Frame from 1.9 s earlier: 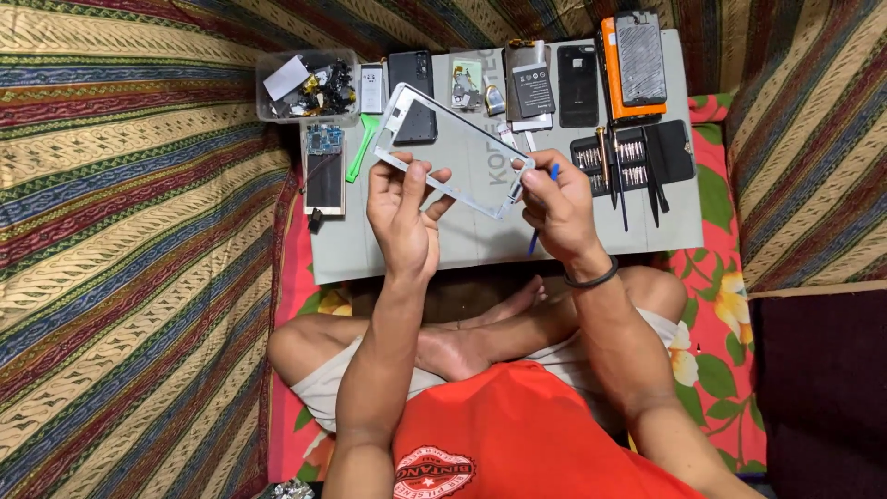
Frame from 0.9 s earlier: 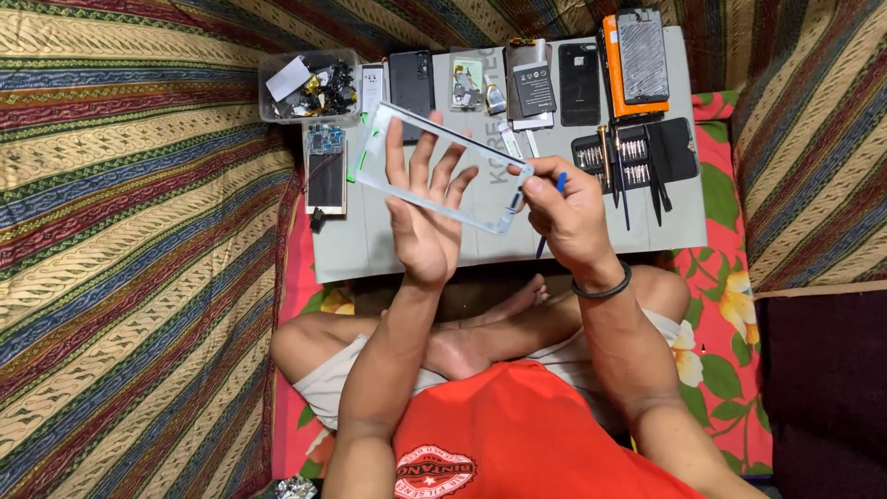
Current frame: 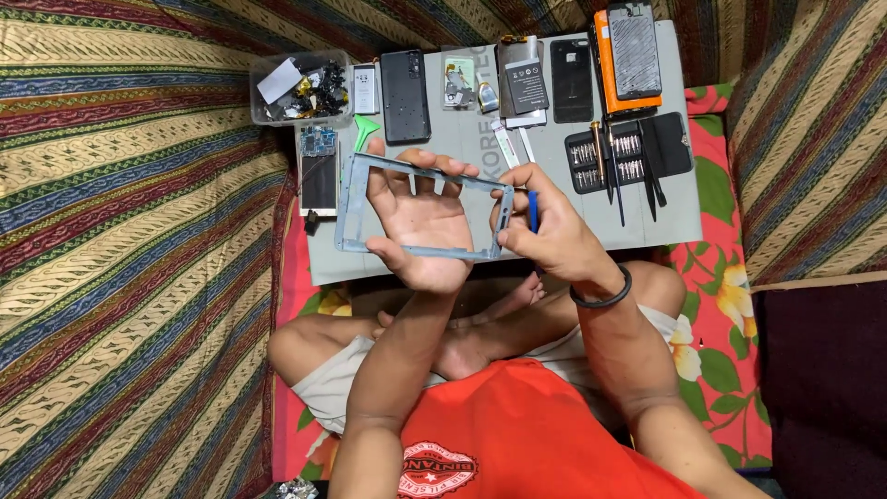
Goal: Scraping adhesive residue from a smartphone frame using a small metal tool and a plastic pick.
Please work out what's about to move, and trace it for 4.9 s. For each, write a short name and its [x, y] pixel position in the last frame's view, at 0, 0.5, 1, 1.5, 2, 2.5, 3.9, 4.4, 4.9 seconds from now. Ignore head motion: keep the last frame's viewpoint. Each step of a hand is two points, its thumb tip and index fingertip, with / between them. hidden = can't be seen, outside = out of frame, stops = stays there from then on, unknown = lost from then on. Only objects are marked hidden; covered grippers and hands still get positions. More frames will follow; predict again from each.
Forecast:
silver smartphone frame: [424, 208] [456, 156] [428, 188] [410, 182] [405, 179] [406, 181] [390, 193] [397, 182] [400, 188]
blue plastic pick: [534, 213] [553, 224] [533, 237] [531, 238] hidden hidden [502, 180] stops
silver metal tweezers: [527, 147] [527, 147] [527, 147] [527, 147] [527, 147] [527, 147] [545, 164] [516, 224] hidden
left hand: [363, 244]/[372, 140] [429, 164]/[426, 144] [400, 177]/[389, 145] [395, 182]/[386, 144] [379, 179]/[411, 123] [375, 177]/[413, 125] [365, 185]/[393, 148] [376, 173]/[402, 131] [371, 181]/[404, 132]
right hand: [502, 236]/[500, 188] [521, 199]/[514, 204] [515, 204]/[488, 216] [493, 222]/[492, 222] [505, 192]/[496, 211] [507, 197]/[507, 196] [565, 179]/[573, 177] [548, 223]/[554, 210] [503, 232]/[516, 225]

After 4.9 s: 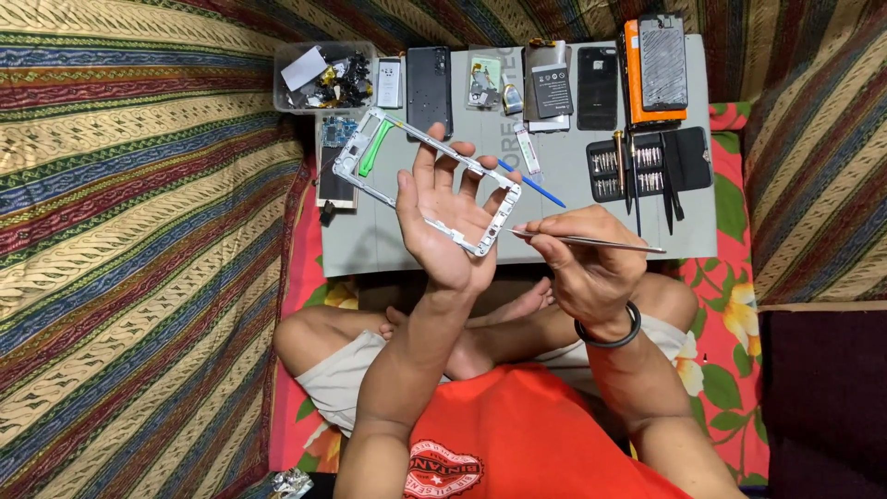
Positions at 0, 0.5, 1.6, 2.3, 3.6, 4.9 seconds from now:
silver smartphone frame: [427, 182] [424, 180] [414, 184] [420, 188] [419, 192] [413, 197]
left hand: [400, 172]/[435, 126] [400, 171]/[435, 124] [400, 183]/[421, 128] [403, 184]/[424, 132] [408, 193]/[421, 135] [412, 209]/[419, 140]

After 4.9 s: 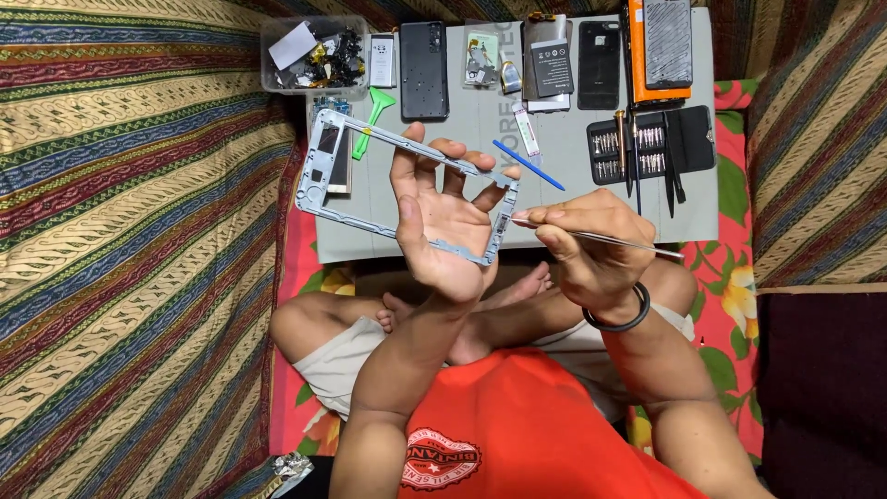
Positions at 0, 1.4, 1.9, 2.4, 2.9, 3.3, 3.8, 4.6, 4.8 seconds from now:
silver smartphone frame: [406, 186] [407, 193] [415, 182] [433, 181] [438, 177] [411, 199] [424, 217] [408, 199] [403, 183]
silver metal tweezers: [596, 237] [580, 217] [590, 220] [589, 217] [586, 207] [551, 232] [545, 233] [551, 243] [557, 262]
left hand: [405, 198]/[412, 125] [427, 209]/[414, 130] [403, 181]/[417, 122] [414, 171]/[436, 123] [417, 162]/[444, 121] [431, 212]/[413, 131] [456, 233]/[429, 148] [422, 216]/[411, 135] [401, 193]/[406, 122]
right hand: [535, 225]/[544, 218] [524, 210]/[528, 205] [537, 212]/[546, 206] [533, 210]/[546, 205] [536, 201]/[546, 196] [511, 224]/[515, 196] [503, 225]/[505, 204] [508, 226]/[517, 224] [522, 232]/[527, 231]

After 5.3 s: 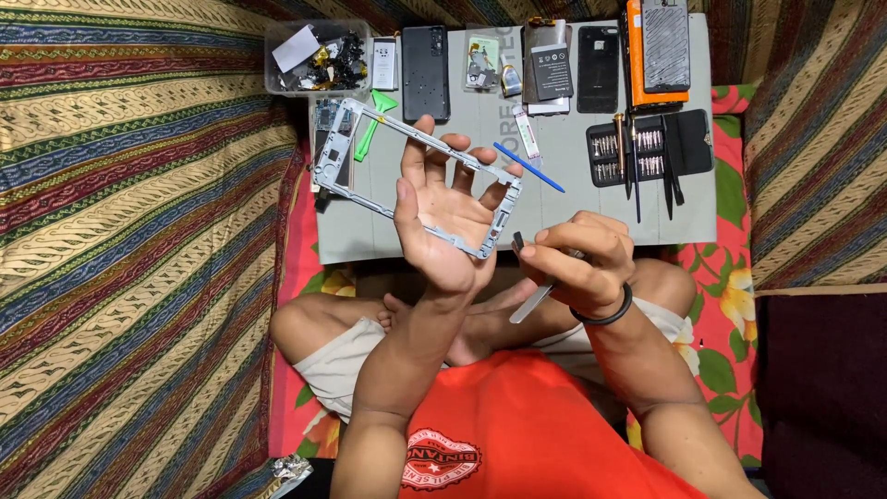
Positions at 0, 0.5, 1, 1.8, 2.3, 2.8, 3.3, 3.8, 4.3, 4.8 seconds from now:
silver smartphone frame: [417, 179] [426, 177] [424, 176] [449, 142] [450, 155] [444, 148] [416, 151] [394, 159] [400, 162] [441, 150]
silver metal tweezers: [541, 291] [553, 289] [561, 284] [607, 225] [582, 204] [582, 204] [577, 329] [510, 202] [555, 212] [629, 228]
small black phone component: [518, 241] [528, 236] [533, 231] [557, 210] [529, 216] [529, 218] [535, 268] [518, 242] [500, 217] [483, 191]
left hand: [400, 178]/[423, 117] [402, 174]/[434, 119] [403, 186]/[440, 122] [447, 153]/[432, 149] [429, 164]/[431, 152] [407, 160]/[397, 104] [383, 181]/[374, 116] [356, 186]/[361, 125] [359, 175]/[379, 125] [396, 164]/[437, 103]
right hand: [508, 254]/[517, 247] [527, 235]/[529, 244] [540, 224]/[536, 240] [560, 206]/[573, 209] [539, 215]/[546, 209] [532, 220]/[540, 211] [540, 262]/[547, 280] [495, 199]/[493, 186] [502, 201]/[502, 193] [628, 243]/[618, 218]

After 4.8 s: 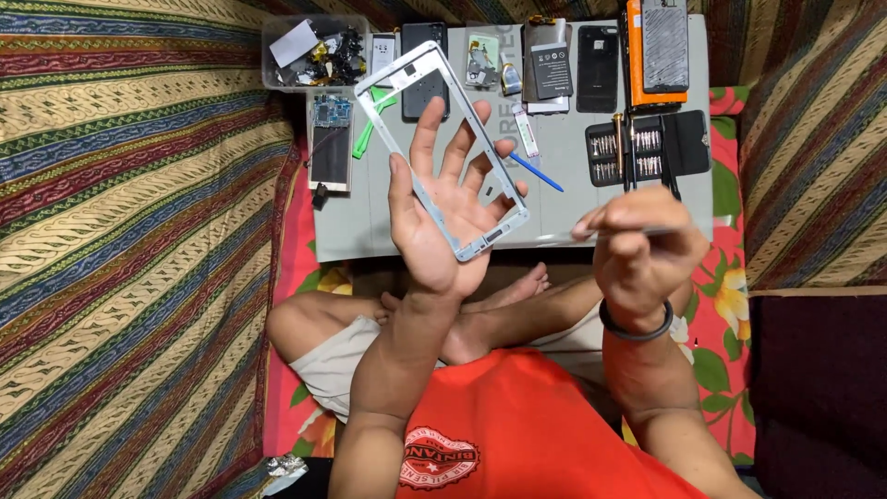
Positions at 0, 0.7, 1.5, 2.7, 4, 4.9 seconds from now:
silver metal tweezers: [631, 230] [586, 241] [585, 240] [576, 253] [596, 219] [591, 242]
left hand: [397, 162]/[439, 101] [392, 163]/[447, 107] [395, 163]/[450, 108] [388, 174]/[437, 114] stops
right hand: [630, 245]/[619, 220] [555, 241]/[566, 224] [558, 240]/[565, 223] [542, 250]/[557, 238] [589, 221]/[583, 212] [575, 240]/[580, 229]

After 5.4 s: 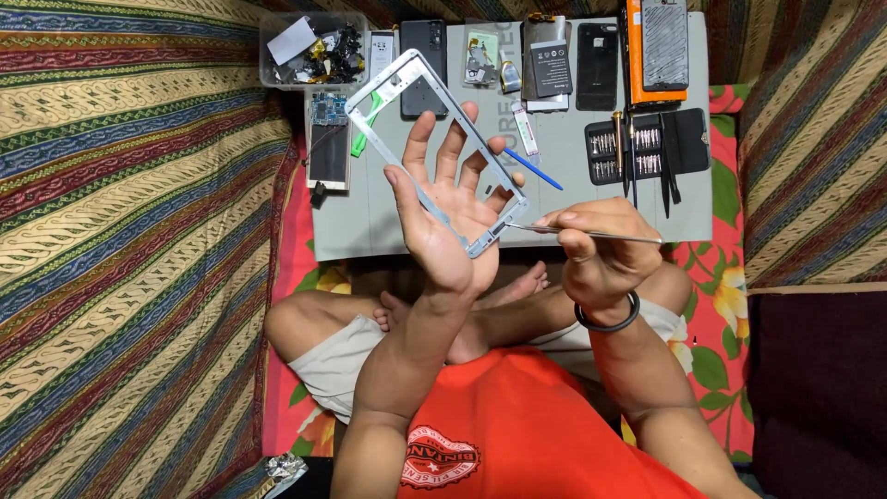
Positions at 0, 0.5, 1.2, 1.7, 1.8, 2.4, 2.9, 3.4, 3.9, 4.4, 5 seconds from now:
silver metal tweezers: [585, 233] [586, 207] [597, 213] [591, 214] [590, 212] [586, 212] [570, 212] [546, 226] [589, 197] [573, 218] [559, 209]
left hand: [388, 173]/[429, 115] [391, 168]/[438, 114] [397, 167]/[442, 111] [401, 167]/[448, 112] [401, 166]/[451, 113] [399, 166]/[449, 112] [405, 181]/[441, 116] [423, 193]/[437, 118] [392, 167]/[422, 110] [383, 165]/[421, 114] [384, 154]/[419, 110]
right hand: [564, 235]/[568, 222] [584, 209]/[578, 203] [590, 218]/[587, 207] [586, 222]/[579, 210] [587, 217]/[579, 210] [586, 216]/[577, 208] [548, 218]/[542, 208] [512, 219]/[508, 212] [567, 204]/[540, 202] [564, 213]/[556, 206] [552, 203]/[537, 200]

